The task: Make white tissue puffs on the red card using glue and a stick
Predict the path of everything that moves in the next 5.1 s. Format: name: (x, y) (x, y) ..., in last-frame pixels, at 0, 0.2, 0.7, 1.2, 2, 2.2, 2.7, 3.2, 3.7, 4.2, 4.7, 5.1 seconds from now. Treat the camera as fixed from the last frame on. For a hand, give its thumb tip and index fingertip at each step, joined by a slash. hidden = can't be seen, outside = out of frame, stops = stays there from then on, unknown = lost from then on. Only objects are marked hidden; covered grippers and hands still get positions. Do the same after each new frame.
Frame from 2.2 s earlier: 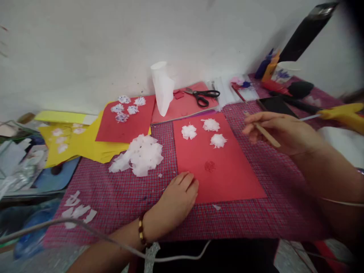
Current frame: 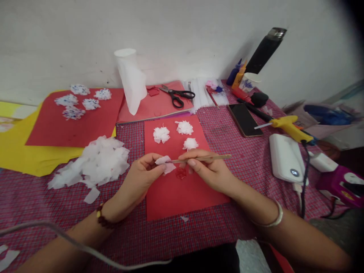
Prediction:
wooden craft stick: (200, 159) (202, 158) (205, 158) (204, 154) (211, 144) (212, 141) (194, 151) (208, 144) (202, 154) (205, 157) (207, 159) (206, 159)
small white tissue square: (165, 164) (167, 163) (168, 160) (175, 165) (186, 161) (190, 160) (183, 166) stops
small white tissue square: (92, 196) (92, 196) (92, 196) (92, 196) (92, 196) (92, 196) (92, 196) (92, 196) (92, 196) (122, 182) (168, 167) (169, 168)
left hand: (172, 166)/(167, 163) (165, 164)/(166, 160) (168, 164)/(164, 164) (169, 170)/(173, 169) (169, 171)/(175, 161) (175, 181)/(174, 176) (177, 184)/(173, 181) (178, 183)/(174, 181) (97, 214)/(107, 203) (125, 184)/(122, 187) (173, 174)/(172, 169) (170, 173)/(171, 168)
right hand: (188, 161)/(179, 161) (189, 160)/(180, 160) (188, 162)/(183, 160) (192, 152)/(189, 160) (198, 142)/(196, 154) (193, 144)/(197, 154) (180, 157)/(184, 164) (196, 144)/(199, 155) (189, 160)/(190, 169) (190, 160)/(185, 165) stops

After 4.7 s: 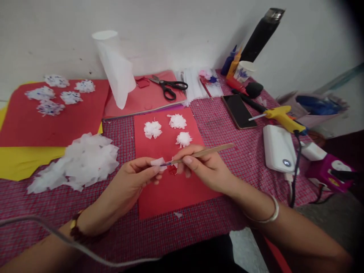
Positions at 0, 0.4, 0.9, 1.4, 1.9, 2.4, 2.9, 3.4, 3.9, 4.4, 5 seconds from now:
wooden craft stick: (199, 154) (198, 155) (198, 152) (200, 152) (202, 152) (199, 154) (200, 153) (202, 154) (202, 148) (208, 150) (206, 127)
small white tissue square: (159, 165) (160, 166) (160, 165) (160, 168) (162, 168) (161, 167) (163, 164) (163, 165) (168, 165) (174, 163) (189, 154)
left hand: (164, 171)/(163, 166) (161, 171)/(163, 165) (161, 166)/(160, 163) (163, 163)/(158, 164) (166, 162)/(161, 164) (165, 162)/(162, 164) (164, 165)/(160, 162) (164, 165)/(162, 162) (172, 166)/(167, 163) (172, 165)/(174, 161) (181, 169)/(183, 154)
right hand: (183, 158)/(175, 163) (182, 159)/(174, 161) (185, 155)/(176, 160) (185, 155)/(177, 160) (187, 155)/(178, 160) (183, 157)/(175, 161) (184, 155)/(177, 159) (178, 162)/(177, 160) (180, 154)/(176, 156) (184, 151)/(179, 157) (191, 132)/(192, 142)

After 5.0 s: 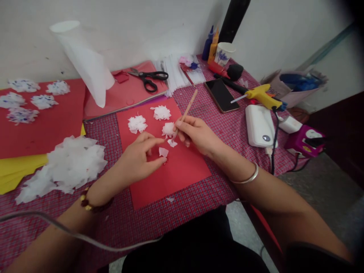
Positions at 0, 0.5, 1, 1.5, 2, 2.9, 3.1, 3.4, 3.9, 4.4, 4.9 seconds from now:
wooden craft stick: (185, 114) (180, 126) (175, 132) (185, 120) (185, 126) (185, 140) (188, 141) (187, 142) (187, 142) (189, 139) (188, 137)
small white tissue square: (172, 143) (171, 150) (166, 152) (162, 152) (162, 152) hidden hidden hidden hidden hidden hidden
left hand: (167, 159)/(168, 144) (160, 150)/(161, 153) (157, 152)/(159, 154) (153, 146)/(155, 145) (83, 179)/(90, 177) (146, 152)/(145, 152) (150, 151)/(149, 151) (150, 151)/(151, 150) (148, 154)/(151, 150) (149, 155)/(147, 144) (151, 151)/(145, 143)
right hand: (172, 121)/(175, 131) (173, 142)/(170, 144) (168, 146)/(163, 151) (173, 133)/(170, 138) (165, 139)/(166, 147) (165, 145)/(157, 149) (166, 148)/(159, 152) (165, 147)/(159, 152) (165, 147)/(159, 151) (167, 144)/(160, 149) (167, 142)/(167, 144)

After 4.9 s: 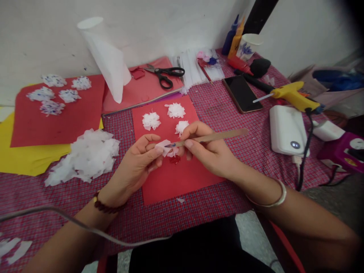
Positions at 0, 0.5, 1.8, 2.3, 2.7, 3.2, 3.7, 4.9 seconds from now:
wooden craft stick: (207, 138) (206, 138) (203, 141) (203, 137) (198, 134) (198, 130) (192, 127) (187, 130)
small white tissue square: (163, 148) (163, 145) (159, 144) (164, 146) (166, 151) (175, 151) (178, 154) (179, 152)
left hand: (165, 149)/(159, 141) (163, 150)/(158, 137) (162, 148)/(155, 145) (168, 151)/(164, 149) (162, 150)/(167, 145) (169, 156)/(173, 149) (174, 161)/(178, 141) (169, 149)/(169, 153)
right hand: (184, 141)/(183, 144) (184, 142)/(187, 143) (181, 143)/(182, 144) (180, 140)/(178, 149) (178, 136)/(176, 143) (171, 145)/(177, 150) (184, 123)/(189, 132) (182, 134)/(182, 137)

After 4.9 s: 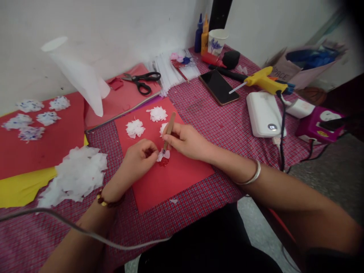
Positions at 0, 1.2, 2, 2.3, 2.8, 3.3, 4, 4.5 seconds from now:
wooden craft stick: (169, 132) (177, 124) (171, 130) (173, 132) (172, 130) (175, 126) (173, 130) (175, 127)
left hand: (156, 153)/(156, 157) (156, 157)/(160, 159) (159, 155)/(161, 154) (158, 153)/(160, 158) (161, 155)/(162, 157) (158, 154)/(162, 152) (61, 195)/(64, 196) (60, 201)/(59, 204)
right hand: (164, 137)/(165, 140) (170, 131)/(173, 135) (164, 134)/(167, 138) (166, 136)/(170, 141) (164, 134)/(166, 138) (167, 132)/(171, 138) (167, 132)/(166, 136) (169, 130)/(169, 132)

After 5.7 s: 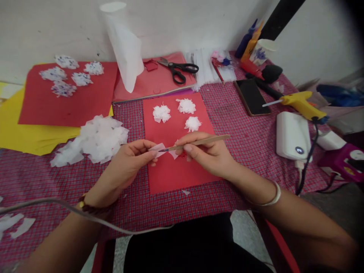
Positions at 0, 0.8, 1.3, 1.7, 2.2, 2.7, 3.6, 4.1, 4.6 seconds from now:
wooden craft stick: (195, 143) (207, 137) (223, 124) (225, 116) (207, 122) (195, 130) (206, 134) (208, 129) (210, 129)
small white tissue square: (158, 150) (162, 149) (186, 153) (186, 153) (177, 150) (172, 150) (173, 149) (172, 145) (176, 146)
left hand: (160, 152)/(160, 149) (166, 150)/(160, 146) (189, 142)/(194, 139) (194, 135)/(194, 134) (175, 150)/(173, 151) (169, 150)/(167, 153) (174, 151)/(174, 148) (173, 145)/(169, 140) (175, 149)/(176, 146)
right hand: (183, 148)/(177, 147) (195, 139)/(190, 142) (217, 115)/(207, 123) (216, 110)/(204, 123) (194, 126)/(199, 134) (186, 137)/(189, 142) (189, 139)/(184, 141) (196, 131)/(191, 132) (192, 132)/(189, 140)

